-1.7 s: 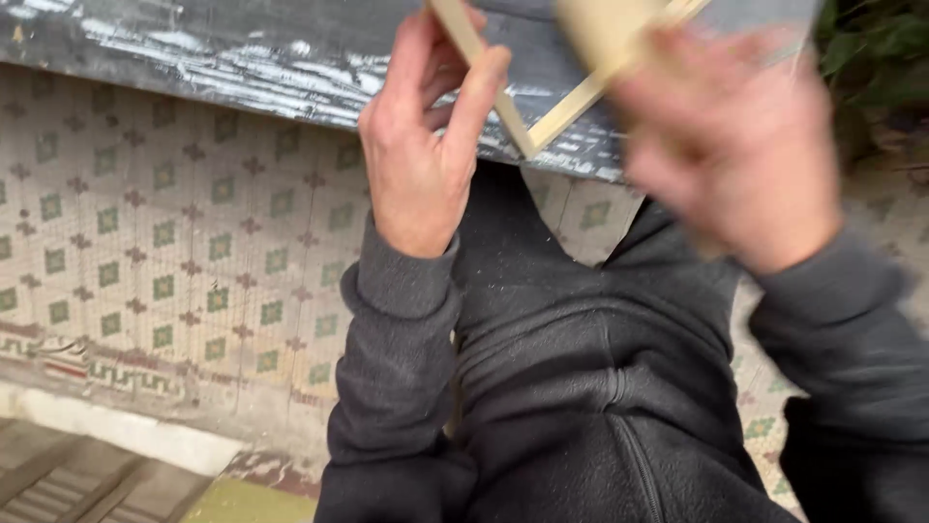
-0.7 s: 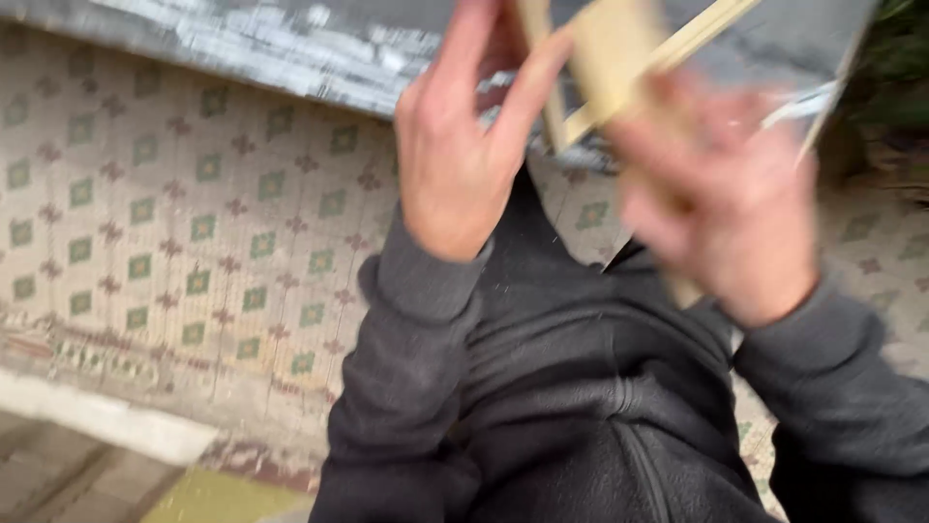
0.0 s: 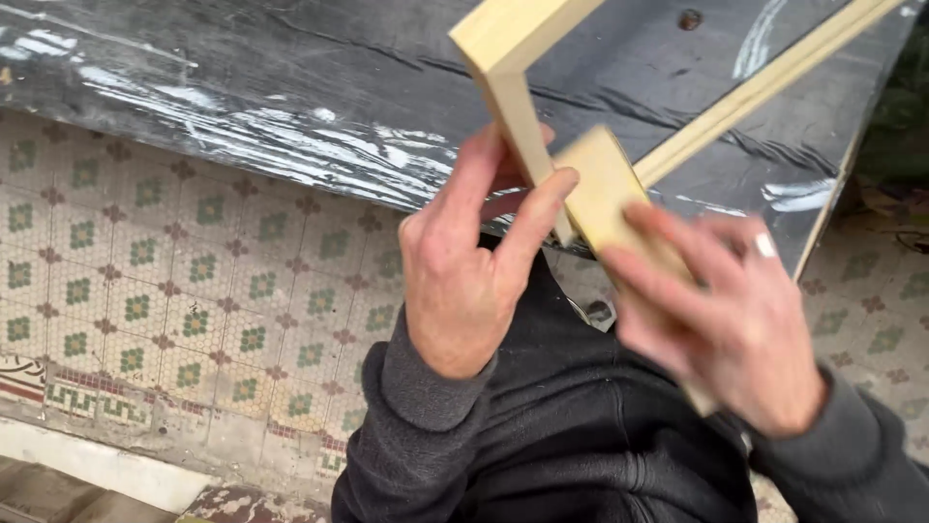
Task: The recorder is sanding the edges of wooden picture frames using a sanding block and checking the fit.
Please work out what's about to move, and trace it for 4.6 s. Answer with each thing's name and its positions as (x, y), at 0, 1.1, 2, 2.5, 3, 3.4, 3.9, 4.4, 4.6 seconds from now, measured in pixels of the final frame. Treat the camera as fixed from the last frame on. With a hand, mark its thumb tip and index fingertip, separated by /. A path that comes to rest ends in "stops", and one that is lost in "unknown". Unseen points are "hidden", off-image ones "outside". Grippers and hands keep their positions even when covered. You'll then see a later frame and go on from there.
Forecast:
large rectangular wooden picture frame: (660, 65) (655, 94) (624, 100) (643, 79) (667, 51) (617, 112) (821, 78) (775, 131) (760, 126)
wooden sanding block: (636, 254) (662, 230) (623, 246) (812, 171) (904, 337) (829, 354) (875, 360) (849, 325) (815, 313)
left hand: (563, 176)/(530, 128) (570, 187)/(530, 133) (567, 200)/(542, 162) (564, 175)/(538, 145) (497, 201)/(494, 175) (509, 293)/(512, 299) (753, 370)/(784, 311) (755, 349)/(814, 325) (740, 329)/(797, 306)
right hand: (635, 306)/(626, 238) (629, 282)/(631, 225) (640, 312)/(628, 247) (775, 262)/(793, 191) (919, 364)/(924, 285) (869, 360)/(853, 295) outside/(879, 286) (897, 327)/(871, 257) (848, 324)/(843, 260)

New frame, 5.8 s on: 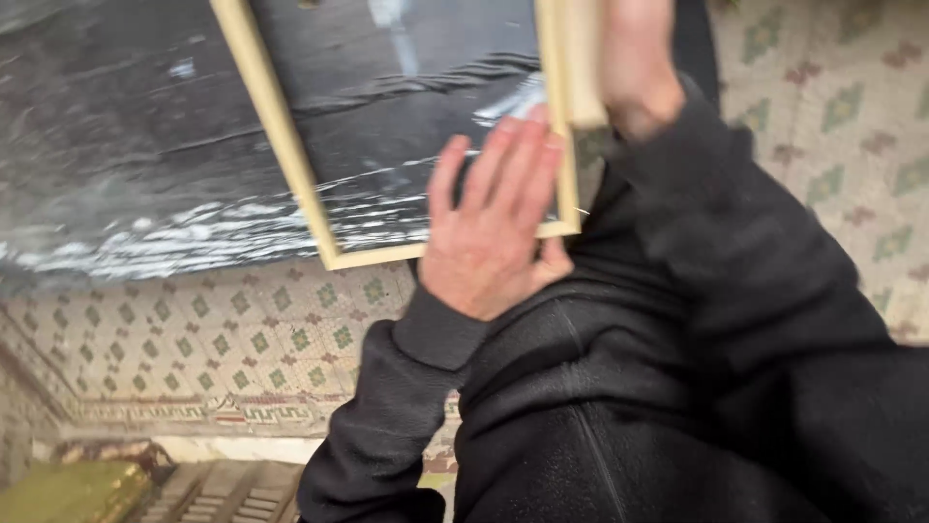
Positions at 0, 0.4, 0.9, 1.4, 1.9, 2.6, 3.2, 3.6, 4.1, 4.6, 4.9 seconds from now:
large rectangular wooden picture frame: (399, 80) (412, 50) (434, 62) (453, 108) (452, 99) (444, 86) (439, 39) (437, 40) (457, 45) (429, 42) (434, 36)
wooden sanding block: (584, 44) (612, 91) (599, 100) (591, 106) (614, 245) (602, 273) outside (615, 112) (639, 47) (634, 111) outside
left hand: (547, 230)/(547, 134) (576, 225)/(563, 129) (576, 220)/(555, 129) (573, 224)/(573, 131) (599, 236)/(585, 146) (582, 244)/(582, 148) (589, 270)/(595, 156) (591, 256)/(580, 163) (582, 272)/(587, 170) (607, 273)/(578, 176) (606, 282)/(570, 175)
right hand: (624, 40)/outside (635, 136)/(655, 25) unknown

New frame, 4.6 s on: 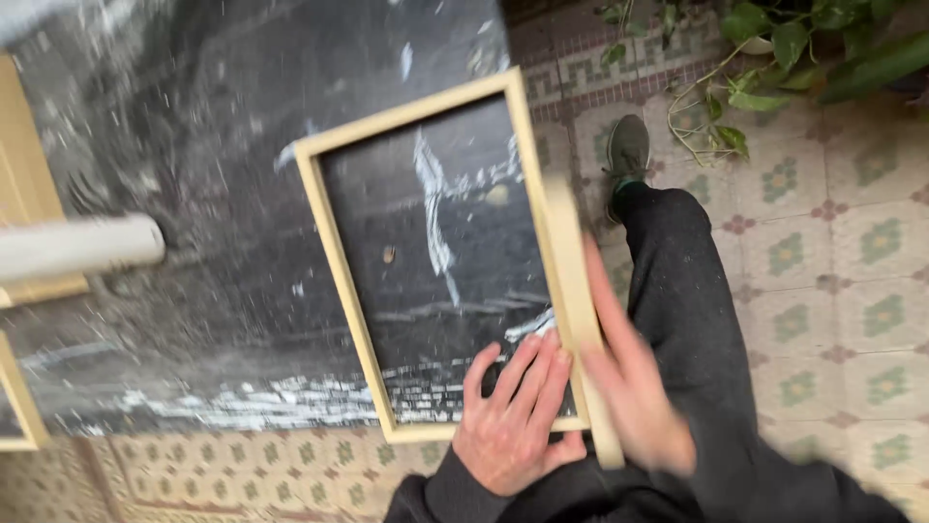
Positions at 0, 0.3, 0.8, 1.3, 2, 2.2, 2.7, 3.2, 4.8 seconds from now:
large rectangular wooden picture frame: (443, 261) (446, 258) (451, 262) (449, 255) (442, 237) (451, 235) (462, 249) (471, 290) (454, 271)
wooden sanding block: (584, 320) (557, 198) (580, 258) (588, 277) (576, 289) (519, 116) (572, 207) (591, 262) (578, 186)
left hand: (590, 428)/(557, 352) (591, 434)/(553, 348) (589, 434)/(551, 360) (588, 430)/(551, 356) (581, 411)/(542, 336) (586, 406)/(545, 330) (589, 400)/(563, 311) (576, 412)/(564, 314) (570, 430)/(550, 330)
right hand: (582, 342)/(592, 257) (561, 238)/(572, 144) (579, 325)/(591, 249) (590, 338)/(605, 263) (581, 330)/(581, 244) (522, 106)/(506, 87) (574, 258)/(589, 185) (585, 272)/(594, 210) (571, 184)/(584, 148)

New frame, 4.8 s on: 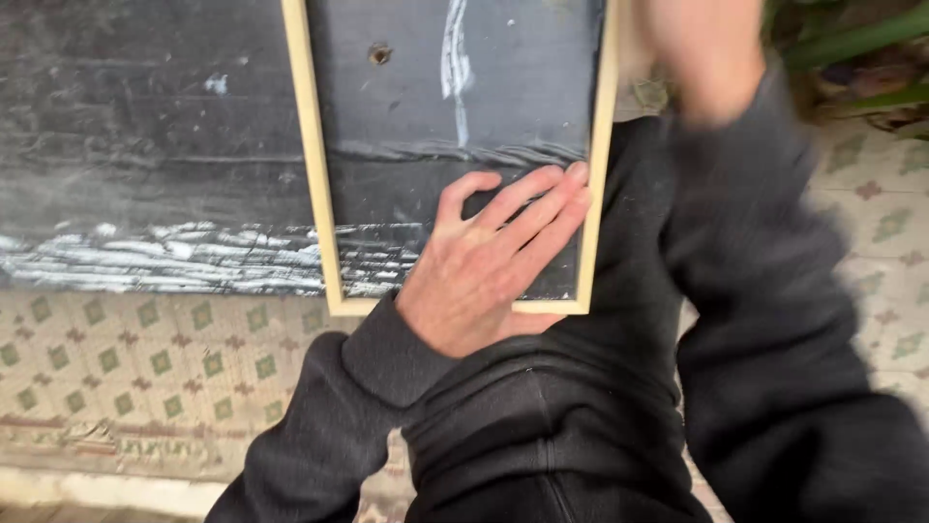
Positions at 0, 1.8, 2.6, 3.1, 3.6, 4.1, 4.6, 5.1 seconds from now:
large rectangular wooden picture frame: (454, 109) (438, 142) (471, 86) (448, 84) (412, 136) (386, 144) (379, 171) (401, 174)
wooden sanding block: (634, 29) (723, 157) (711, 231) (744, 225) (657, 282) (607, 292) (599, 294) (606, 239)
left hand: (560, 332)/(578, 201) (546, 334)/(563, 198) (565, 200)/(569, 172) outside (207, 139)/(194, 146) (182, 161)/(170, 160) (571, 304)/(577, 197) (574, 302)/(580, 195)
right hand: (638, 14)/outside (715, 140)/(753, 78) (713, 237)/(736, 191) (754, 247)/(772, 193) (669, 318)/(692, 248) (606, 328)/(628, 257) (604, 331)/(626, 255) (607, 286)/(636, 208)

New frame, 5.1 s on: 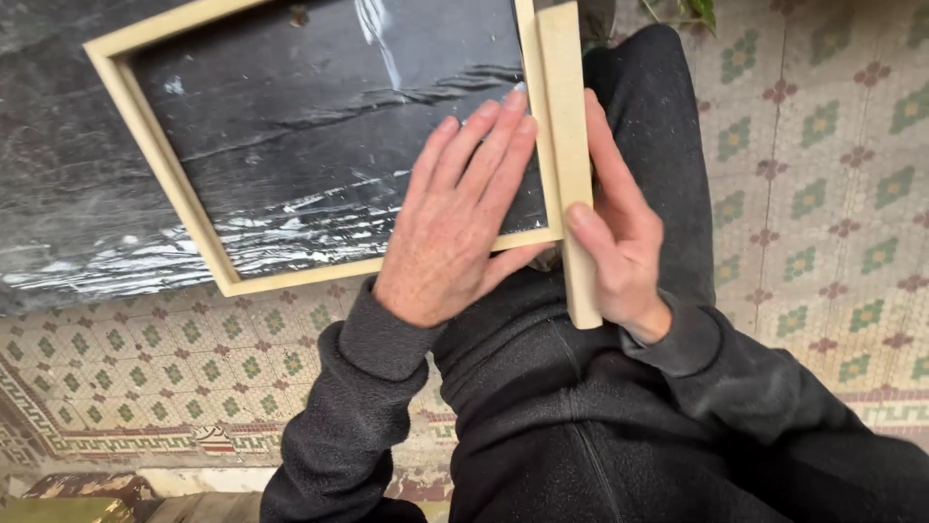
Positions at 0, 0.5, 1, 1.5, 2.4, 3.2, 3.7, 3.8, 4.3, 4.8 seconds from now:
large rectangular wooden picture frame: (341, 134) (342, 145) (351, 168) (323, 141) (367, 87) (397, 93) (382, 93) (377, 77) (339, 128) (342, 138)
wooden sanding block: (570, 166) (573, 71) (594, 77) (570, 54) outside outside outside outside (542, 62) (578, 131)
left hand: (553, 240)/(524, 120) (555, 249)/(525, 123) (557, 253)/(522, 133) (550, 254)/(517, 128) (538, 246)/(517, 120) (544, 235)/(516, 120) (537, 230)/(510, 109) (537, 237)/(516, 115) (547, 244)/(516, 121) (552, 249)/(525, 119)
right hand: (579, 215)/(599, 127) (612, 58)/(598, 49) (633, 56)/(624, 35) (611, 1)/outside outside (580, 84)/outside outside outside (549, 36)/outside (584, 147)/(591, 75)

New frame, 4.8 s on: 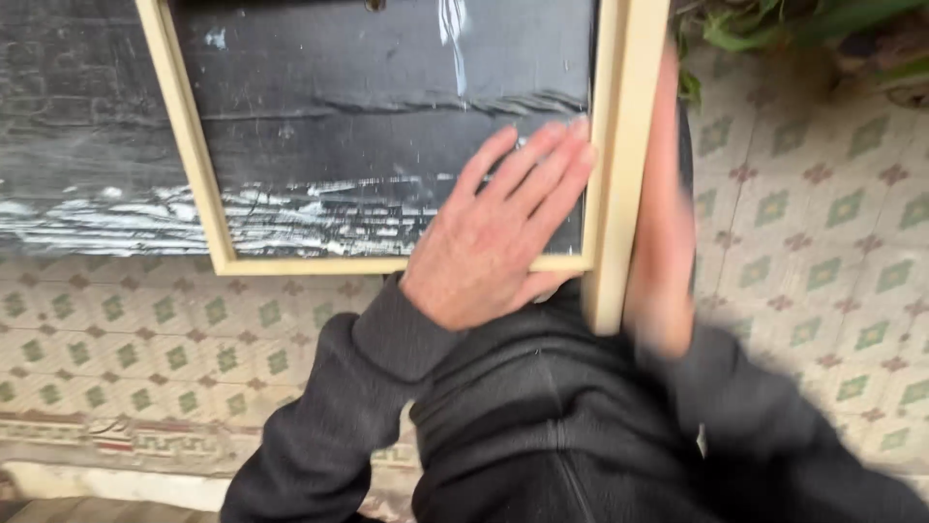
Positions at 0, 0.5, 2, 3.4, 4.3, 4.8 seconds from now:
large rectangular wooden picture frame: (385, 119) (367, 103) (369, 120) (401, 80) (477, 61) (508, 132)
wooden sanding block: (627, 160) (616, 196) (611, 128) (738, 104) (720, 200) (757, 195)
left hand: (575, 272)/(583, 138) (577, 270)/(578, 133) (572, 267)/(569, 142) (587, 256)/(584, 109) outside (413, 20)/outside
right hand: (637, 176)/(646, 109) (595, 206)/(647, 110) (603, 157)/(646, 57) (736, 116)/(775, 39) (718, 215)/(746, 160) (753, 220)/(788, 157)

